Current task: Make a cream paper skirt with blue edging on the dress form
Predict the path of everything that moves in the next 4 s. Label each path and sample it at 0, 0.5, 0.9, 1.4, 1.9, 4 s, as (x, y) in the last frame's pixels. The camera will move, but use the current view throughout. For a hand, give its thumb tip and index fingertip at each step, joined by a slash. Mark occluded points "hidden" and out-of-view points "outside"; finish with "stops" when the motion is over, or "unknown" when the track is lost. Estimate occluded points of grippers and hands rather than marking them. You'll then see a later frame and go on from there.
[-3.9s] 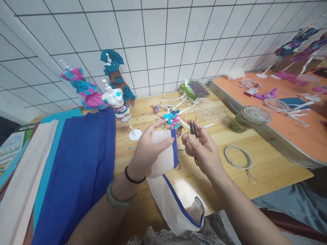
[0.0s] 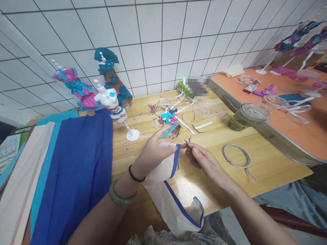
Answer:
cream paper strip with blue edging: (160, 187) (161, 188) (160, 189) (160, 188) (156, 186) (234, 124)
black and yellow thread snips: (189, 146) (184, 147) (184, 147) (191, 141) (202, 140) (215, 149)
left hand: (179, 147)/(171, 127) (180, 148)/(172, 129) (181, 149)/(174, 130) (179, 146)/(172, 128) (168, 137)/(162, 120) (157, 188)/(156, 175)
right hand: (190, 149)/(181, 149) (185, 149)/(176, 150) (185, 148)/(182, 157) (194, 142)/(186, 138) (204, 143)/(205, 138) outside

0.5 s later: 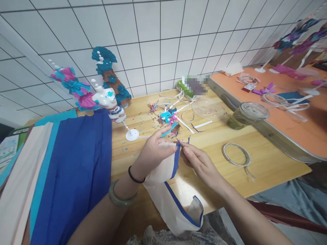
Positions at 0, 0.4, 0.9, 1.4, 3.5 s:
cream paper strip with blue edging: (160, 188) (160, 189) (159, 188) (156, 186) (233, 123)
black and yellow thread snips: (183, 146) (183, 146) (190, 140) (201, 139) (214, 148)
left hand: (179, 147)/(172, 128) (180, 148)/(174, 129) (178, 145)/(171, 128) (167, 137)/(161, 119) (157, 187)/(155, 175)
right hand: (184, 149)/(176, 150) (184, 147)/(182, 157) (193, 141)/(185, 137) (203, 142)/(204, 137) outside

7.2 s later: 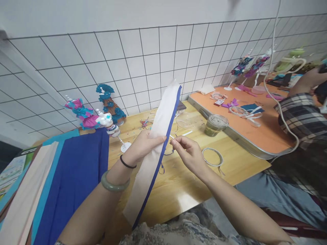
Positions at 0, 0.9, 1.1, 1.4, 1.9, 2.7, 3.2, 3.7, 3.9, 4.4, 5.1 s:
cream paper strip with blue edging: (154, 154) (186, 144) (192, 148) (177, 161) (155, 187) (161, 183) stops
small white dress form: (111, 127) (111, 127) (111, 127) (111, 127) (112, 128) (109, 128) (98, 133) (113, 137) (115, 141) (106, 148) (99, 151)
thin dark blue paper offcut: (169, 152) (169, 152) (169, 152) (169, 152) (169, 152) (169, 152) (169, 152) (169, 152) (169, 152) (169, 152) (154, 138)
left hand: (168, 138)/(167, 142) (170, 182)/(172, 176) (157, 196)/(159, 190) (128, 196)/(134, 191) (122, 135)/(118, 131) (116, 136)/(115, 133) (107, 136)/(118, 129) (108, 138)/(124, 143) (105, 140)/(122, 142) (100, 152)/(118, 147) (97, 154)/(114, 149)
right hand: (172, 141)/(173, 149) (207, 111)/(207, 114) unknown

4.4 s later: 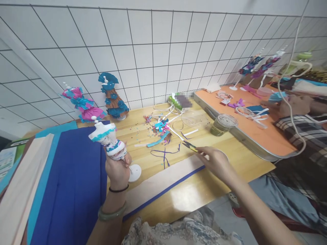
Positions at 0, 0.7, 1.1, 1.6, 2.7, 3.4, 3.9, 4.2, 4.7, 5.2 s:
small white dress form: (112, 144) (104, 148) (103, 147) (100, 148) (93, 149) (84, 150) (94, 149) (95, 149) (101, 147) (102, 147)
pile of colourful paper scraps: (161, 127) (161, 127) (161, 127) (161, 122) (166, 121) (167, 122) (169, 118) stops
thin dark blue paper offcut: (165, 153) (166, 135) hidden hidden hidden hidden hidden hidden hidden hidden
turquoise paper scrap strip: (158, 141) (158, 141) (163, 147) (176, 113) stops
left hand: (105, 148)/(125, 143) (101, 150)/(119, 145) (102, 150)/(118, 146) (103, 151)/(116, 146) (97, 154)/(109, 148) (89, 154)/(103, 148) (98, 153)/(111, 147) (98, 153)/(112, 147) (104, 151)/(116, 147) (105, 151)/(117, 147)
right hand: (198, 154)/(195, 151) (168, 131)/(168, 128) (161, 142)/(159, 140) (157, 133)/(155, 131) (134, 140)/(134, 132) (139, 134)/(141, 126) (162, 137)/(159, 129) (172, 138)/(167, 133) (184, 142)/(183, 142) (184, 140)/(186, 144)

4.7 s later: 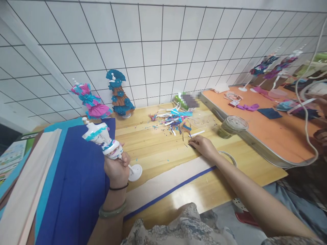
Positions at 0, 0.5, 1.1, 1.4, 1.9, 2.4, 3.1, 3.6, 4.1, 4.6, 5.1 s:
black and yellow thread snips: (192, 144) (192, 144) (192, 144) (192, 144) (193, 146) (214, 133) (212, 138) stops
small white dress form: (108, 144) (109, 144) (108, 144) (106, 145) (109, 143) (114, 142) (128, 146) (134, 146) stops
thin roll of white tape: (227, 159) (227, 159) (227, 159) (227, 159) (227, 159) (227, 159) (229, 161) (257, 162) (230, 159) (201, 164) (202, 161)
left hand: (111, 149)/(123, 145) (111, 148)/(123, 145) (111, 148)/(122, 144) (109, 148)/(121, 144) (112, 148)/(123, 145) (115, 147)/(124, 145) (114, 146)/(134, 144) (121, 145)/(136, 140) (151, 182)/(145, 170) (174, 179)/(176, 183) (163, 174)/(163, 179)
right hand: (190, 143)/(189, 144) (191, 142)/(192, 145) (187, 125)/(188, 123) (189, 130)/(192, 131) (195, 150)/(201, 149) (209, 134)/(213, 138) (234, 167)/(227, 165) (245, 169)/(247, 172) (216, 172)/(215, 171) (194, 177)/(194, 178) (196, 171)/(196, 173)

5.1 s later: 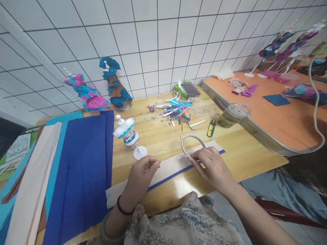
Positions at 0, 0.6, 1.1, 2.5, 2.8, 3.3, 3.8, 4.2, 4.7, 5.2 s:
thin roll of white tape: (194, 148) (183, 150) (183, 150) (183, 152) (184, 152) (205, 150) (205, 142) (204, 140) stops
left hand: (159, 162)/(160, 167) (167, 164)/(166, 151) (165, 164)/(163, 148) (166, 165)/(163, 146) (165, 164)/(157, 143) (165, 145)/(171, 133) (165, 129)/(172, 121) (169, 126)/(173, 123) (173, 123)/(172, 126) (172, 123)/(172, 121)
right hand: (192, 159)/(193, 161) (183, 162)/(184, 165) (182, 163)/(184, 165) (182, 165)/(186, 168) (183, 164)/(187, 169) (202, 162)/(203, 162) (201, 152)/(201, 152) (200, 150)/(200, 149) stops

